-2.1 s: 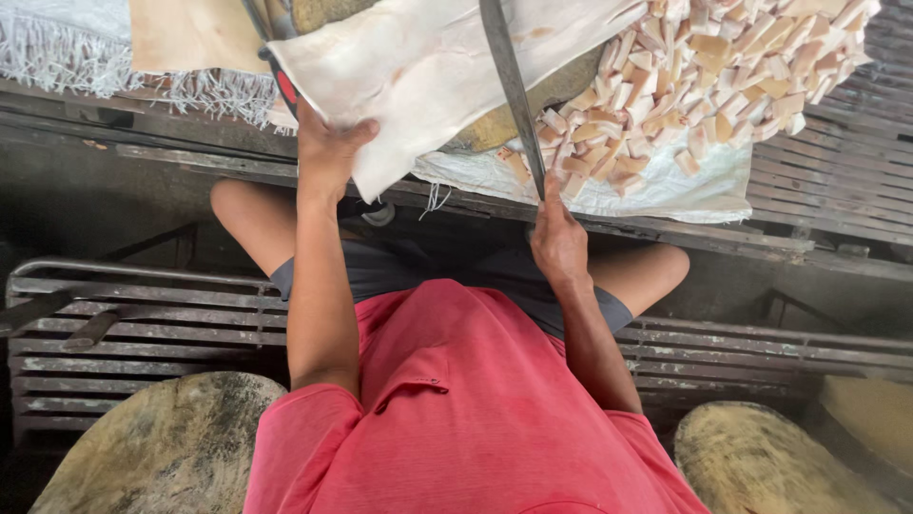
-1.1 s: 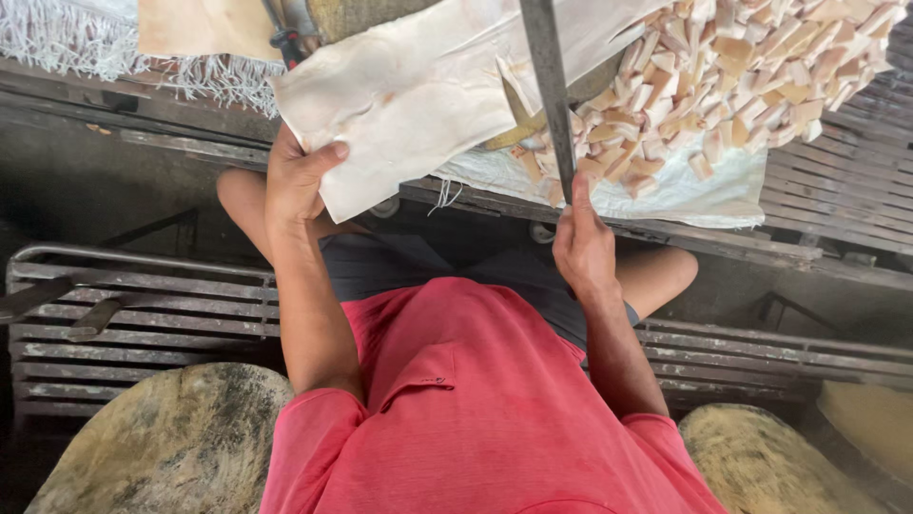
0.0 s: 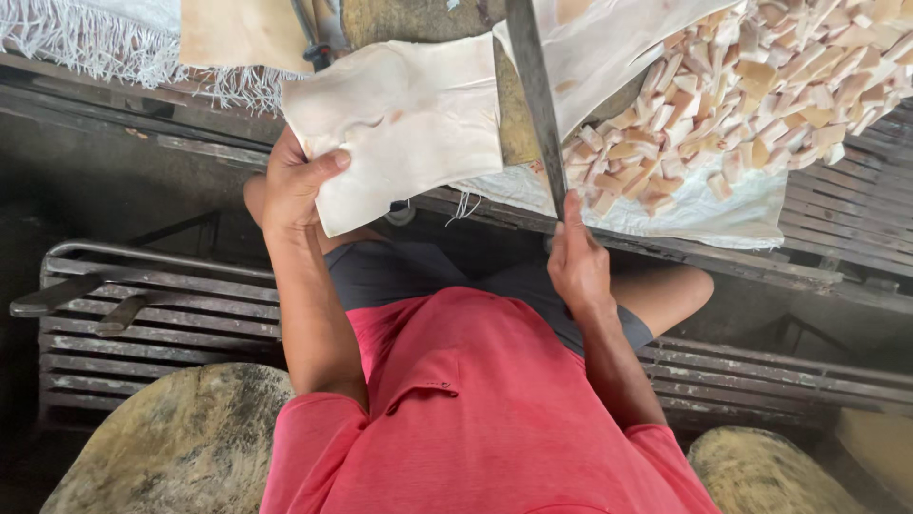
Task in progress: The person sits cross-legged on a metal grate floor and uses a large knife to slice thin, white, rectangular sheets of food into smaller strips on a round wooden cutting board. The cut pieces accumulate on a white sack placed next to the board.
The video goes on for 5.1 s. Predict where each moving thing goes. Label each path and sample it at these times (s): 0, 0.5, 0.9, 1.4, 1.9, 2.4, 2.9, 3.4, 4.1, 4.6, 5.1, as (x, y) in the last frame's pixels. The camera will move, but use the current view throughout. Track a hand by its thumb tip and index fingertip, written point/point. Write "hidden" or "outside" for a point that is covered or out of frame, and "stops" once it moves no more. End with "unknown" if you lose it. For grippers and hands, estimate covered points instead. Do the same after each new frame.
large machete knife: (539, 100) (534, 100) (569, 86) (662, 121) (543, 112) (817, 248) (580, 117) (524, 108) (592, 79) (578, 90) (540, 97)
creased white rind piece: (399, 126) (360, 129) (505, 53) (491, 82) (495, 77) (496, 82) (458, 110) (453, 123) (491, 88) (486, 110) (466, 98)
left hand: (347, 160)/(331, 107) (314, 152)/(307, 104) outside (462, 102)/(448, 69) (453, 104)/(436, 57) (450, 122)/(435, 94) (450, 139)/(443, 105) (446, 154)/(433, 113) (464, 66)/(467, 44) (468, 95)/(486, 71) (445, 104)/(388, 50)
right hand: (561, 232)/(575, 194) (560, 225)/(574, 182) (589, 209)/(600, 163) (643, 234)/(670, 192) (563, 235)/(576, 195) (684, 270)/(762, 274) (582, 245)/(605, 206) (548, 224)/(561, 181) (606, 201)/(621, 158) (584, 220)/(607, 178) (559, 222)/(573, 177)

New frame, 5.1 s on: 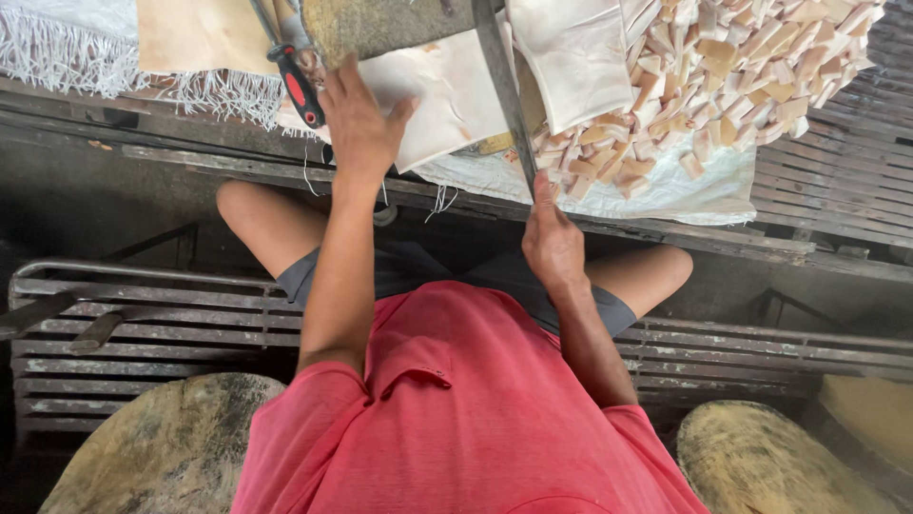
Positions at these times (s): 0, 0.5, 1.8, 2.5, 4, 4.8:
large machete knife: (508, 93) (505, 102) (518, 104) (496, 87) (506, 89) (477, 94)
creased white rind piece: (435, 97) (445, 102) (427, 112) (447, 93) (448, 82) (441, 97)
left hand: (415, 104)/(354, 53) (416, 114)/(391, 100) (405, 134)/(394, 126) (427, 116)/(404, 108) (414, 70)/(395, 31) (397, 90)/(385, 63)
right hand: (535, 215)/(546, 170) (534, 231)/(544, 187) (554, 230)/(562, 188) (536, 205)/(543, 160) (529, 207)/(543, 165) (517, 213)/(524, 169)

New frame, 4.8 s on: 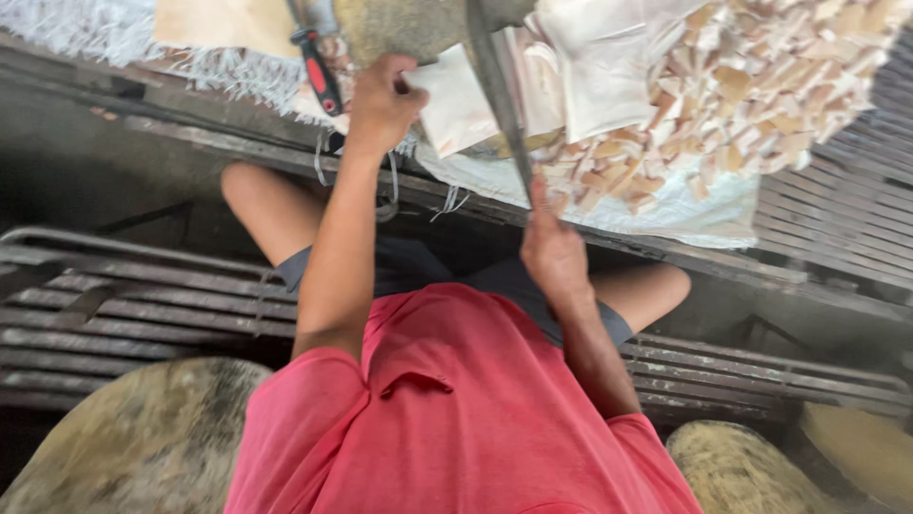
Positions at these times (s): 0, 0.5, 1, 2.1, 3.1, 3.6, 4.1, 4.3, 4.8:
large machete knife: (501, 97) (520, 141) (630, 106) (652, 107) (671, 109) (669, 108) (674, 106) (685, 111) (615, 97)
creased white rind piece: (464, 97) (471, 91) (537, 82) (536, 125) (557, 98) (546, 52) outside stops
rectangular white rind piece: (602, 71) (602, 71) (602, 71) (602, 71) (602, 71) (602, 71) (602, 71) (598, 65) (502, 87)
left hand: (421, 87)/(411, 59) (427, 102)/(397, 67) (511, 114)/(516, 29) (495, 132)/(544, 95) (543, 61)/(581, 54) unknown
right hand: (530, 218)/(541, 175) (531, 216)/(545, 177) (598, 212)/(633, 171) (608, 214)/(645, 177) (616, 210)/(660, 175) (616, 209)/(657, 174) (619, 210)/(660, 177) (622, 215)/(664, 183) (588, 225)/(622, 182)

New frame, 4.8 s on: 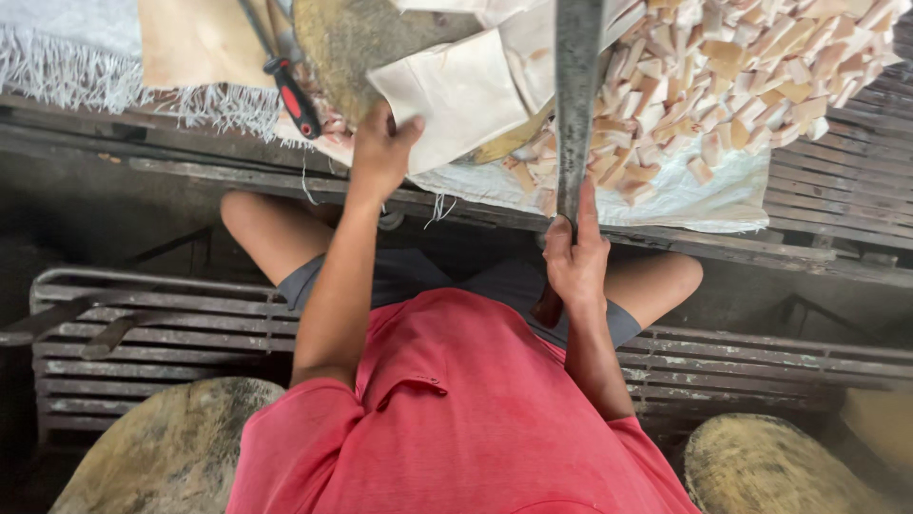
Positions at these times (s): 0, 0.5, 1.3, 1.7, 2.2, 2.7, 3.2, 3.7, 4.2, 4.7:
large machete knife: (575, 93) (494, 101) (724, 134) (478, 99) (675, 106) (520, 100) (461, 118) (456, 133) (539, 122) (562, 111)
rectangular white rind piece: (454, 97) (426, 113) (437, 109) (426, 123) (440, 107) (457, 107) (478, 87) (478, 87) (458, 85) (471, 70)
left hand: (421, 115)/(411, 106) (408, 137)/(398, 134) (425, 130)/(416, 128) (429, 134)/(424, 131) (418, 140)/(404, 132) (454, 147)/(436, 131) (434, 149)/(424, 152) (426, 146)/(417, 150) (471, 129)/(447, 113) (491, 63)/(456, 73)
right hand: (563, 225)/(592, 179) (540, 215)/(547, 171) (584, 222)/(623, 193) (523, 221)/(525, 174) (542, 219)/(560, 185) (534, 224)/(550, 184) (521, 227)/(519, 190) (530, 238)/(526, 201) (610, 233)/(604, 195) (627, 236)/(619, 190)

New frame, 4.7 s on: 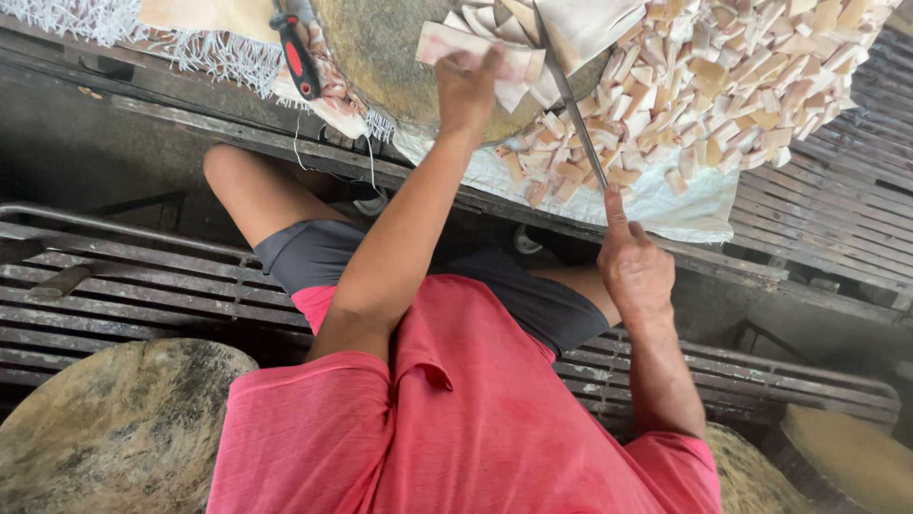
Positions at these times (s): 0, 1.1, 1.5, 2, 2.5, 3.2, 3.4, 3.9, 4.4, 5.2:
large machete knife: (569, 100) (635, 95) (612, 14) outside (632, 4) (649, 19) (655, 18) (648, 34) (645, 52) (647, 66)
long white sheet of rind: (592, 26) (592, 26) (592, 26) (592, 26) (592, 26) (592, 26) (592, 26) (592, 26) (592, 26) outside
rectangular white rind piece: (482, 51) outside outside (520, 19) (531, 35) outside hidden hidden hidden hidden
right hand: (616, 232)/(614, 185) (600, 222)/(634, 183) (582, 147)/(612, 104) (594, 113)/(626, 78) (588, 127)/(620, 91) (604, 148)/(634, 112) (602, 151)/(634, 114) (598, 168)/(629, 130) (599, 173)/(629, 137) (599, 183)/(629, 153)

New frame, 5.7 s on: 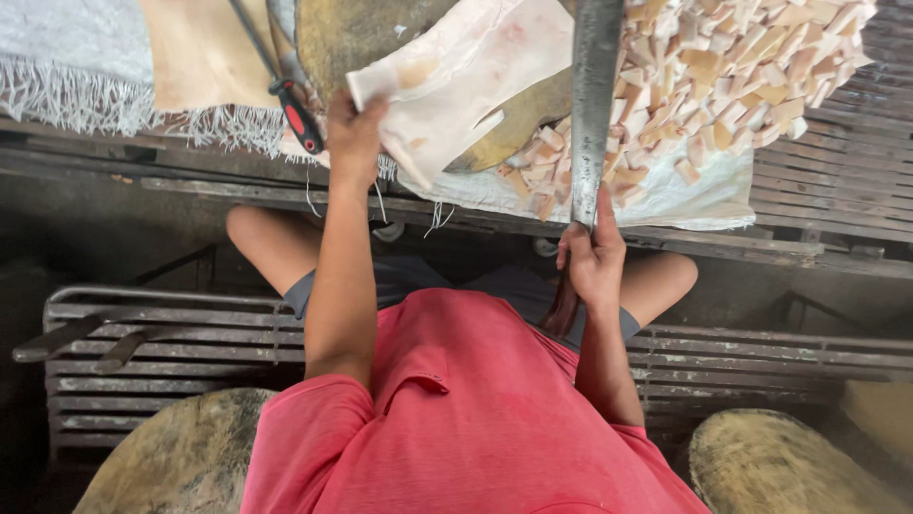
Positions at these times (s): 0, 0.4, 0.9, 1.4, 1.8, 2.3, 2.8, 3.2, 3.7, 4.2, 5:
large machete knife: (592, 114) (472, 110) (484, 116) (701, 117) (471, 120) (531, 100) (531, 107) (482, 116) (501, 121) (631, 120) (549, 106)
long white sheet of rind: (459, 74) (433, 93) (432, 90) (432, 91) (565, 54) stops
white rind piece with tan patch: hidden hidden hidden hidden (396, 137) (371, 123) (444, 101) (436, 112) (438, 109) (442, 117) (440, 97)
left hand: (388, 96)/(377, 83) (386, 130)/(348, 91) (377, 121)/(353, 95) (386, 141)/(367, 116) (376, 151)/(366, 128) (366, 125)/(371, 101) (423, 117)/(411, 99) (438, 139)/(409, 108) (435, 145)/(410, 110) (433, 153)/(413, 114) (414, 99)/(413, 71)
right hand: (576, 226)/(603, 182) (525, 224)/(527, 183) (532, 236)/(533, 199) (579, 205)/(622, 179) (515, 229)/(520, 189) (559, 210)/(568, 169) (546, 226)/(562, 184) (526, 232)/(532, 191) (539, 243)/(544, 202) (546, 222)/(570, 184) (560, 216)/(576, 175)

